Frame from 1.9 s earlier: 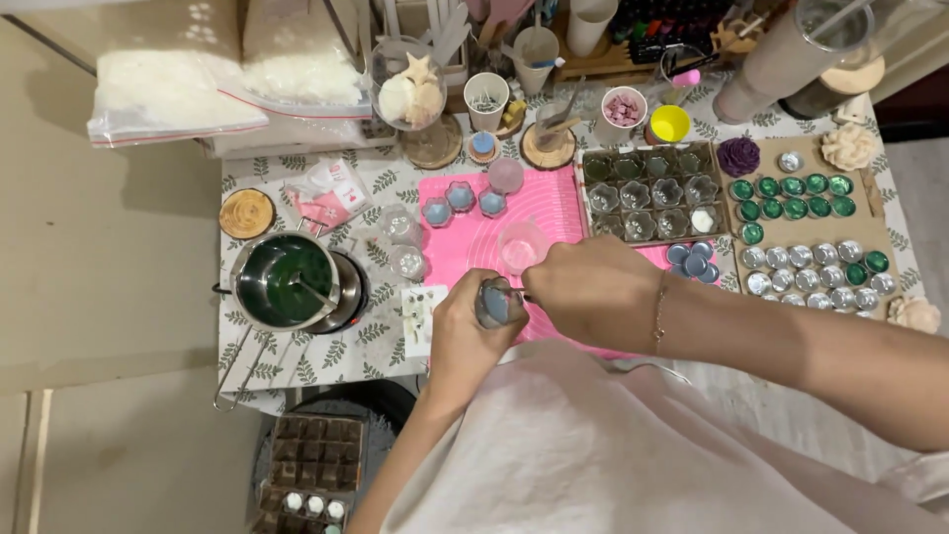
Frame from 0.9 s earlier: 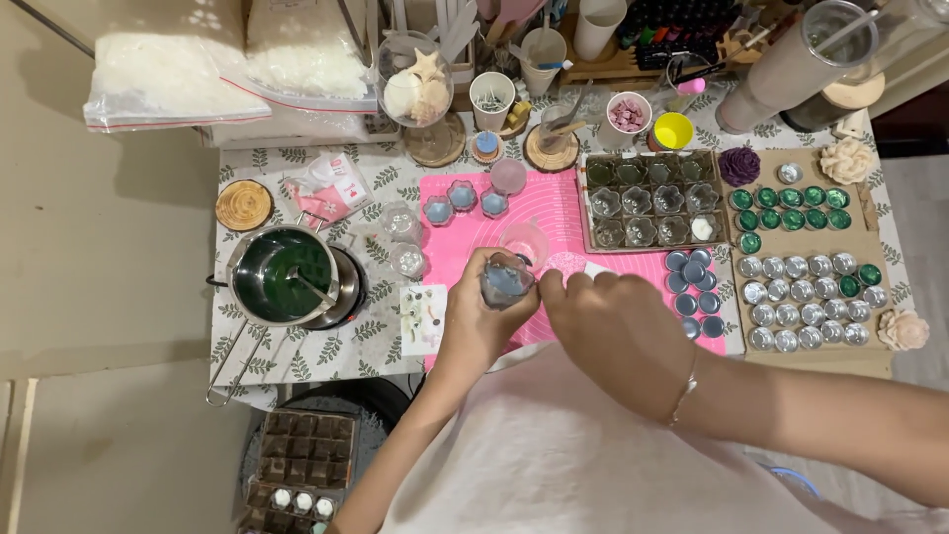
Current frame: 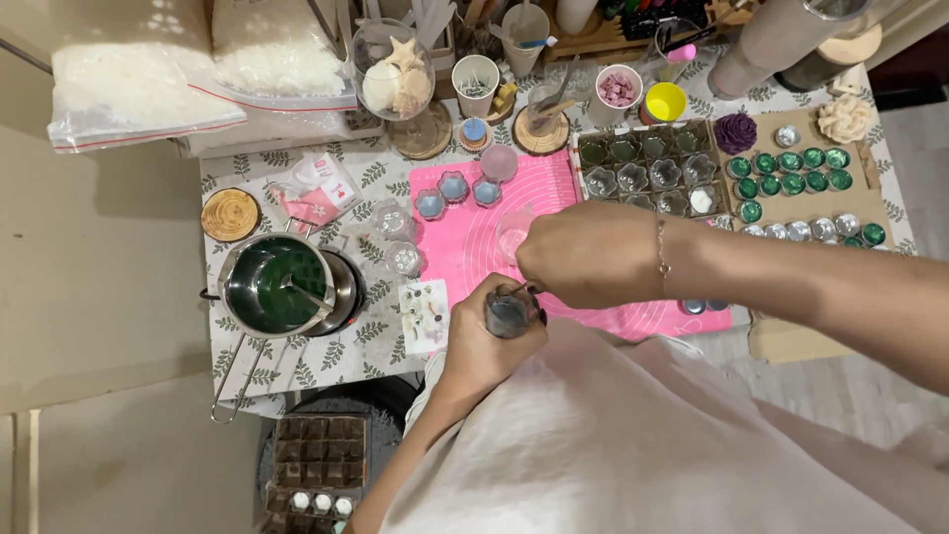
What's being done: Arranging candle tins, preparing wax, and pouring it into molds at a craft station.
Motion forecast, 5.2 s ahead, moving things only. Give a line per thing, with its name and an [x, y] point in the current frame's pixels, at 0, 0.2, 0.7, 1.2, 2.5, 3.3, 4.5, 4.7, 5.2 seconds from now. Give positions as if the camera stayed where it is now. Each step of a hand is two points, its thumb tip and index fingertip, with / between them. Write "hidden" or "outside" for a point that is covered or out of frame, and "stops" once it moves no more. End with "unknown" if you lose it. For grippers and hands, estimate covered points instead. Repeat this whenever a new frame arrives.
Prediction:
clear flower-shaped mold: [509, 311] [511, 314] [504, 310] [502, 280] [502, 260] stops
small gold spoon: [522, 289] [526, 288] [523, 285] [516, 265] [526, 264] [522, 243] [529, 248] stops
blue wax piece: [507, 316] [508, 316] [501, 313] [502, 283] [501, 264] [499, 261] stops
left hand: [542, 329]/[525, 307] [542, 332]/[527, 306] [538, 330]/[524, 299] [537, 292]/[519, 269] [530, 273]/[496, 234] [521, 263]/[492, 251] [506, 278]/[489, 241] stops
right hand: [554, 282]/[564, 278] [545, 277]/[561, 273] [544, 279]/[559, 270] [582, 298]/[562, 283] [567, 281]/[565, 275] [551, 265]/[551, 262] [559, 276]/[551, 258] stops

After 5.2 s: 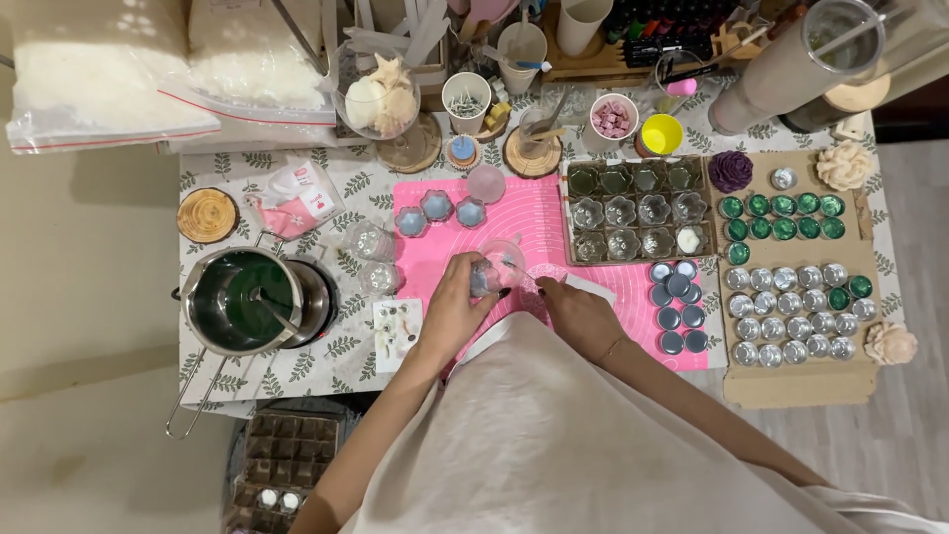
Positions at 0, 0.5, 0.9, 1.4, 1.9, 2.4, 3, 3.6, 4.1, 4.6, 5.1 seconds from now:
clear flower-shaped mold: [485, 276] [473, 268] [476, 274] [476, 275] [500, 292] [501, 264] [472, 273] [476, 278] [482, 280] [486, 273] [478, 280]
small gold spoon: [522, 271] [513, 271] [507, 279] [499, 273] [515, 274] [523, 252] [524, 240] [499, 292] [505, 289] stops
blue wax piece: [480, 279] [472, 270] [476, 275] [474, 276] [509, 293] [506, 264] [469, 277] [473, 278] [476, 284] [482, 268] [483, 266]
left hand: [495, 296]/[479, 257] [495, 285]/[471, 247] [500, 278]/[471, 256] [497, 276]/[471, 253] [518, 305]/[492, 272] [510, 278]/[482, 254] [494, 284]/[470, 258] [504, 292]/[482, 259] [507, 294]/[484, 267] [501, 284]/[467, 267] [498, 299]/[481, 267]
right hand: [545, 302]/[542, 285] [540, 293]/[535, 279] [532, 312]/[530, 296] [532, 303]/[526, 293] [538, 276]/[549, 278] [532, 252]/[532, 260] [549, 252]/[552, 252] [535, 307]/[524, 296] [539, 315]/[522, 295] [545, 308]/[537, 294] [537, 300]/[527, 292]

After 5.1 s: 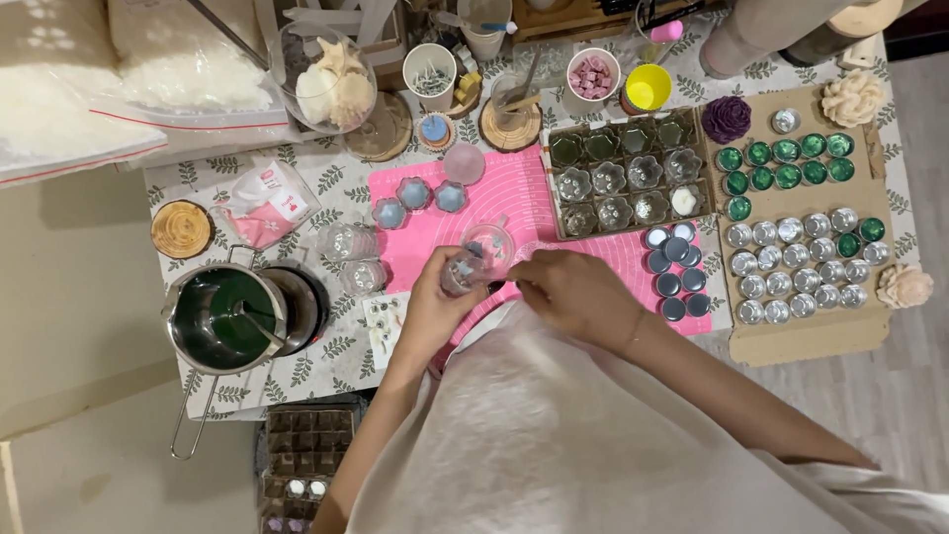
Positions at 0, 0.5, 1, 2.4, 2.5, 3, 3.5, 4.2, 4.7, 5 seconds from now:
clear flower-shaped mold: [464, 271] [468, 275] [450, 272] [445, 280] [442, 282] [327, 300] [325, 286] stops
clear flower-shaped mold: [389, 212] [389, 212] [389, 212] [389, 212] [389, 212] [389, 212] [389, 212] [400, 236] [410, 258] [346, 272]
small gold spoon: [497, 277] [493, 278] [510, 264] [501, 257] [503, 257] [500, 261] [499, 260] [502, 259] [505, 253] [489, 230]
blue hexagonal wax piece: [389, 214] [389, 214] [389, 214] [389, 214] [389, 214] [389, 214] [389, 214] [400, 238] [410, 260] [344, 273]
left hand: [487, 289]/[466, 257] [488, 288]/[475, 264] [474, 289]/[451, 256] [468, 300]/[455, 262] [464, 301]/[446, 260] [368, 293]/[325, 278] [378, 297]/[299, 286] [405, 203]/[385, 186] [430, 283]/[402, 242] [379, 281]/[358, 244]
right hand: [525, 290]/[515, 281] [524, 304]/[509, 284] [538, 286]/[534, 277] [529, 279]/[523, 263] [531, 279]/[527, 265] [529, 278]/[525, 269] [530, 279]/[526, 267] [532, 275]/[529, 263] [532, 272]/[528, 258] [517, 254]/[514, 243]

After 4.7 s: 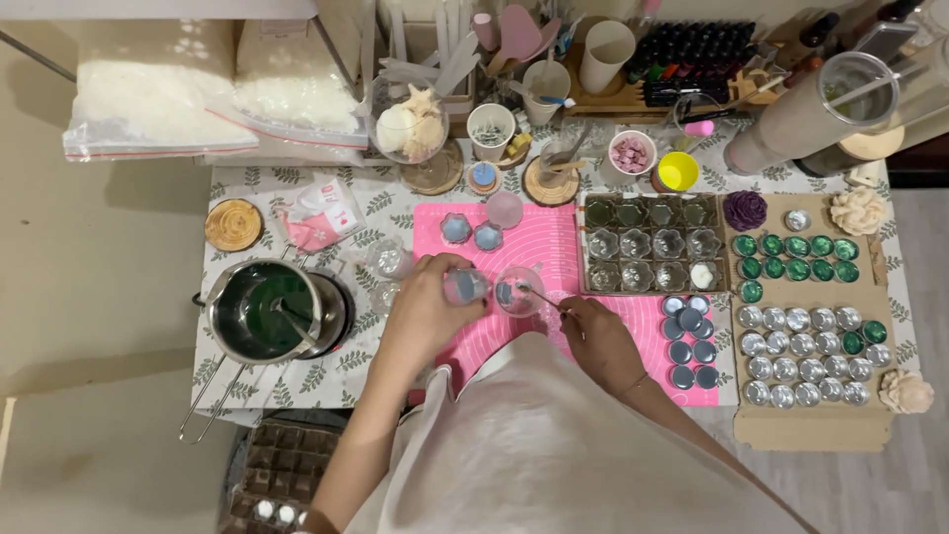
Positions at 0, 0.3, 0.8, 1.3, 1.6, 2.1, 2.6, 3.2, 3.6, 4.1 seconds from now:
clear flower-shaped mold: [464, 285] [413, 284] [498, 324] [552, 309] [554, 311] [551, 318] [556, 307] [539, 284] [537, 292] [531, 297]
small gold spoon: [543, 298] [535, 274] [526, 272] [547, 270] [555, 271] [550, 279] [557, 264] [541, 237] [534, 250] [525, 256]
blue hexagonal wax piece: [464, 286] [412, 284] [497, 328] [548, 311] [551, 313] [548, 321] [553, 309] [538, 287] [534, 295] [530, 300]
left hand: [477, 311]/[458, 269] [439, 298]/[425, 263] [513, 351]/[502, 305] [498, 357]/[483, 309] [446, 309]/[438, 288] [447, 304]/[444, 286] [512, 303]/[513, 271] [506, 291]/[502, 253] [512, 289]/[505, 254] [506, 295]/[503, 261]
right hand: [566, 320]/[564, 307] [557, 299]/[555, 290] [539, 311]/[527, 300] [537, 327]/[549, 301] [545, 323]/[561, 295] [543, 333]/[562, 300] [544, 322]/[560, 290] [535, 314]/[542, 263] [527, 318]/[535, 269] [523, 319]/[536, 270]

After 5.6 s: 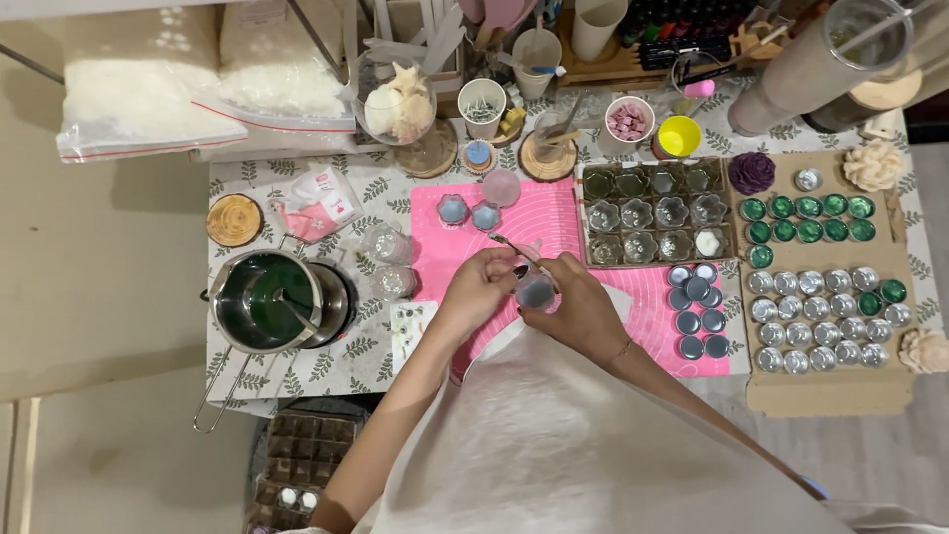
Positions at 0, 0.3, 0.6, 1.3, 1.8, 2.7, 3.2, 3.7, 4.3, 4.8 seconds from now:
clear flower-shaped mold: [535, 292] [535, 295] [538, 288] [564, 282] [514, 260] [492, 270] [517, 308] [501, 302] [498, 288] [500, 293]
small gold spoon: [519, 252] [518, 254] [522, 251] [552, 243] [539, 243] [518, 272] [528, 294] [523, 291] [549, 268] [568, 262]
blue hexagonal wax piece: [535, 294] [535, 296] [537, 290] [563, 286] [511, 262] [492, 273] [513, 311] hidden hidden hidden
left hand: [514, 278]/[514, 255] [516, 282]/[518, 262] [511, 277]/[515, 255] [523, 276]/[516, 255] [523, 291]/[514, 231] [516, 282]/[492, 252] [539, 322]/[521, 293] [531, 318]/[516, 294] [529, 298]/[510, 272] [530, 303]/[513, 277]
right hand: [525, 313]/[535, 268] [526, 315]/[536, 269] [529, 310]/[541, 265] [552, 303]/[567, 261] [535, 283]/[531, 235] [551, 313]/[545, 298] [566, 293]/[571, 298] [540, 295]/[543, 301] [582, 283]/[570, 282] [606, 283]/[598, 285]

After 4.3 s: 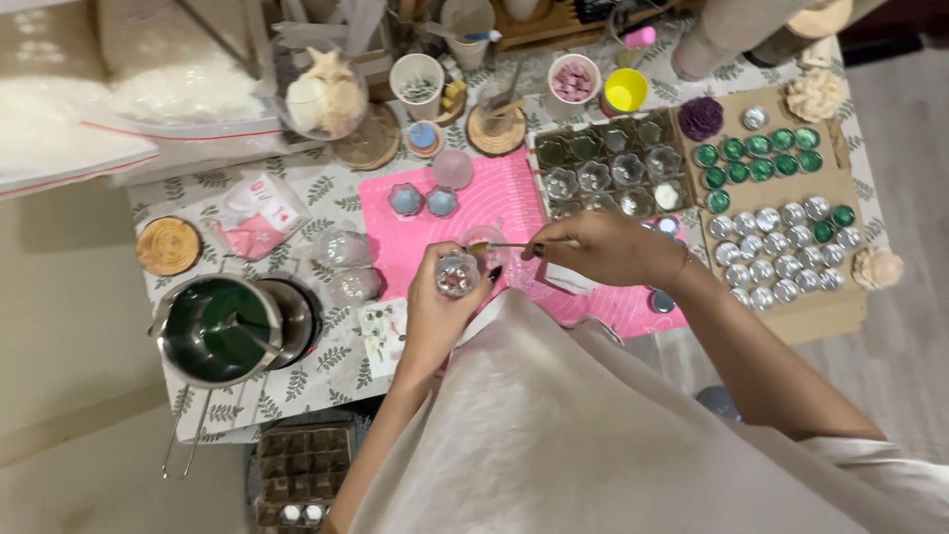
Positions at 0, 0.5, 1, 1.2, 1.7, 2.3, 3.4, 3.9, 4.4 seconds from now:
clear flower-shaped mold: [457, 273] [461, 278] [431, 286] [420, 302] [438, 325] [455, 283] hidden hidden hidden
small gold spoon: [507, 245] [525, 235] [528, 244] [512, 255] [500, 272] [524, 308] [687, 384] [648, 393] [617, 400]
blue hexagonal wax piece: hidden hidden hidden hidden hidden hidden [620, 289] [626, 291] [652, 317]
left hand: [490, 278]/[467, 255] [493, 283]/[471, 259] [466, 293]/[434, 262] [448, 309]/[412, 280] [462, 334]/[443, 302] [468, 303]/[462, 263] [604, 304]/[601, 287] [623, 295]/[621, 281] [638, 311]/[642, 312]
right hand: [542, 256]/[530, 256] [566, 252]/[559, 255] [557, 261]/[553, 258] [536, 270]/[536, 264] [521, 303]/[517, 290] [527, 345]/[527, 332] [672, 387]/[670, 381] unknown

